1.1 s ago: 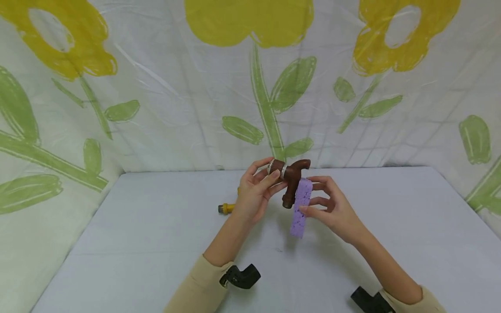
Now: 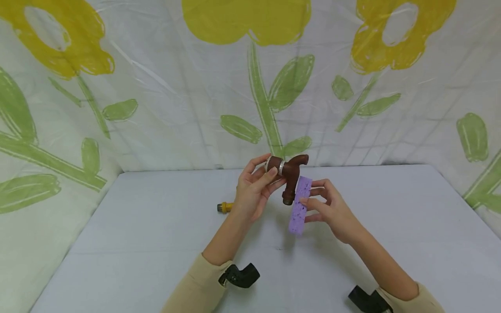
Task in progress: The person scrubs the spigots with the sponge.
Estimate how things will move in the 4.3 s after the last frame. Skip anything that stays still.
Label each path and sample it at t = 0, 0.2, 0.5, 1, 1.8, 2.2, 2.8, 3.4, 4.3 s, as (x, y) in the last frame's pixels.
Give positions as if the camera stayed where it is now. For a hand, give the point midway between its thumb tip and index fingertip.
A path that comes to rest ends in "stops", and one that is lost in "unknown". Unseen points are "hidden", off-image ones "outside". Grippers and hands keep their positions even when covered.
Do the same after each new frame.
brown spigot: (290, 173) (291, 173) (291, 174) (294, 181) (294, 186) (293, 192) (297, 197) (298, 199) (301, 200)
purple sponge: (300, 205) (300, 205) (300, 205) (306, 204) (308, 198) (307, 198) (314, 191) (318, 188) (322, 184)
left hand: (271, 163) (271, 163) (271, 163) (277, 166) (285, 173) (288, 178) (290, 182) (293, 185) (293, 185)
right hand: (302, 193) (302, 193) (302, 192) (304, 189) (306, 183) (307, 182) (316, 176) (320, 175) (324, 171)

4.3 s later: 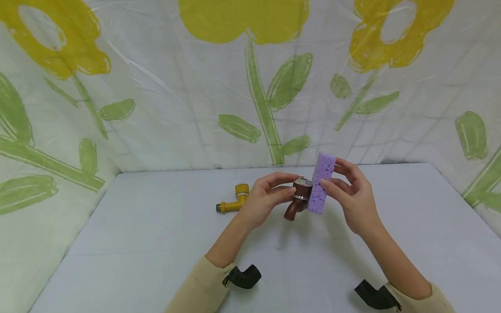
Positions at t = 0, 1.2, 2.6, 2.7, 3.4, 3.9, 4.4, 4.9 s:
brown spigot: (300, 199) (301, 196) (297, 194) (296, 193) (289, 189) (289, 188) (289, 190) (285, 192)
purple sponge: (321, 183) (325, 178) (331, 176) (331, 176) (327, 180) (324, 181) (323, 185) (323, 193)
left hand: (292, 185) (294, 183) (291, 178) (288, 176) (282, 174) (282, 173) (281, 175) (280, 177)
right hand: (323, 170) (329, 167) (336, 165) (336, 165) (334, 165) (329, 168) (328, 171) (324, 176)

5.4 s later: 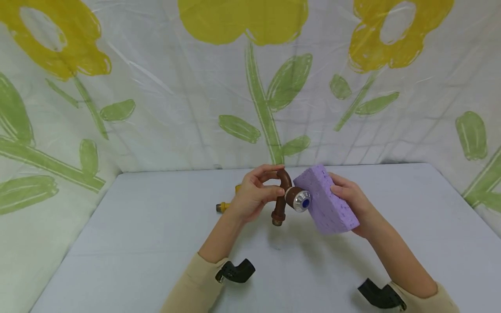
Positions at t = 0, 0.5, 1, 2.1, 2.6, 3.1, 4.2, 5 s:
purple sponge: (325, 201) (329, 206) (328, 209) (327, 203) (327, 200) (326, 199) (324, 196) (313, 201)
right hand: (321, 181) (319, 188) (315, 194) (311, 199) (311, 199) (311, 200) (317, 188) (314, 194)

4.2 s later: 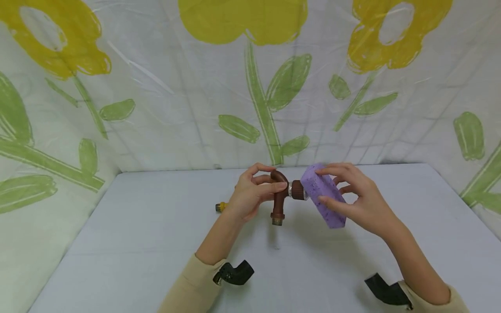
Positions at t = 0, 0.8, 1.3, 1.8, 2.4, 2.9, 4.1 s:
purple sponge: (323, 196) (312, 201) (318, 198) (317, 197) (317, 194) (319, 190) (335, 188)
right hand: (316, 188) (314, 194) (311, 186) (317, 183) (317, 181) (319, 178) (334, 176)

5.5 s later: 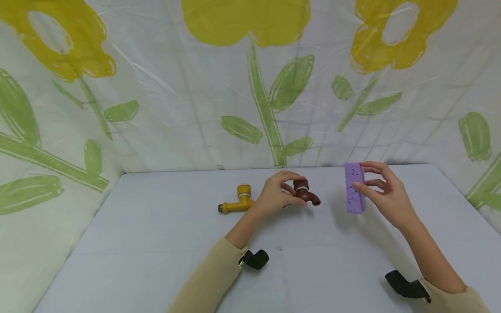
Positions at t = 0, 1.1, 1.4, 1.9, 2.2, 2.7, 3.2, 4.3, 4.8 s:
brown spigot: (302, 194) (309, 201) (309, 205) (298, 208) stops
yellow spigot: (243, 203) (243, 203) (243, 203) (243, 203) (243, 203) (243, 203) (244, 204) (245, 207) (252, 198)
purple sponge: (355, 188) (358, 189) (351, 190) (334, 189) (325, 189) (311, 187) (306, 185) (302, 185) (301, 188)
left hand: (303, 191) (309, 197) (298, 194) (272, 190) (251, 190) (234, 200) (235, 206) (230, 206) (234, 201)
right hand: (355, 175) (357, 177) (350, 178) (332, 177) (321, 176) (308, 174) (302, 172) (298, 171) (296, 175)

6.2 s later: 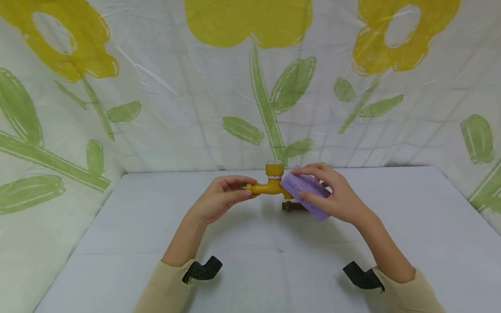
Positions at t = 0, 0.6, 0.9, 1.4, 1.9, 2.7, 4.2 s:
yellow spigot: (272, 185) (273, 182) (273, 180) (274, 181) (275, 183) (282, 191) (271, 183)
purple sponge: (306, 194) (305, 190) (303, 187) (302, 186) (302, 186) (304, 184) (294, 190)
left hand: (250, 189) (251, 189) (254, 188) (257, 189) (258, 191) (266, 199) (258, 191)
right hand: (294, 184) (293, 184) (290, 183) (289, 182) (290, 182) (292, 178) (284, 186)

